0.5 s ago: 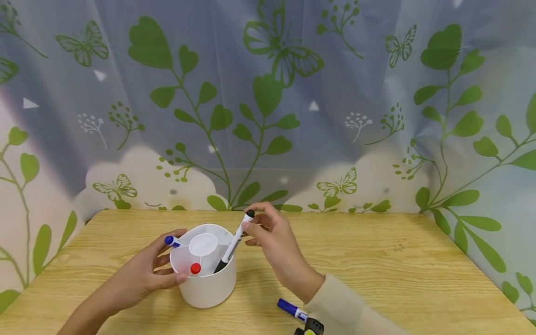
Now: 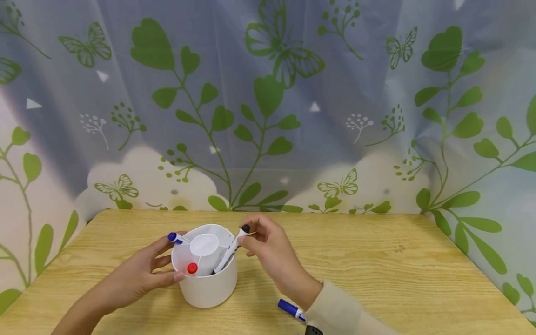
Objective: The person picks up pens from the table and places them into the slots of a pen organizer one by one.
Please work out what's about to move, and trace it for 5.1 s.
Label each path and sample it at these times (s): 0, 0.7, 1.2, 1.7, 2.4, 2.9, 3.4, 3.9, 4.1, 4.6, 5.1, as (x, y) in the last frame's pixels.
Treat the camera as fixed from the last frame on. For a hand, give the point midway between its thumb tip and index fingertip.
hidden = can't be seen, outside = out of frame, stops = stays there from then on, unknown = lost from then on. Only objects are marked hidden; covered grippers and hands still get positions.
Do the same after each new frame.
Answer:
black-capped marker: (231, 249) (225, 257) (223, 260) (211, 270) stops
left hand: (189, 246) (194, 246) (200, 249) (199, 248) (192, 245) stops
right hand: (241, 229) (234, 242) (229, 248) (239, 243) (286, 241) (306, 253) (321, 275) (329, 296) (330, 301) (329, 312) (329, 320)

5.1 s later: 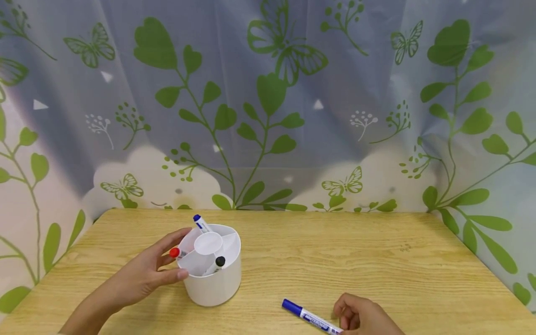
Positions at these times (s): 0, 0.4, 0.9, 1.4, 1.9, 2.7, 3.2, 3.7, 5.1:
blue whiteboard marker: (314, 319) (314, 317) (313, 307) (311, 300) (308, 295) (290, 272) (275, 249) (257, 235) (235, 245)
right hand: (333, 320) (332, 315) (328, 297) (324, 282) (320, 273) (306, 242) (293, 224) (275, 213) (243, 222)

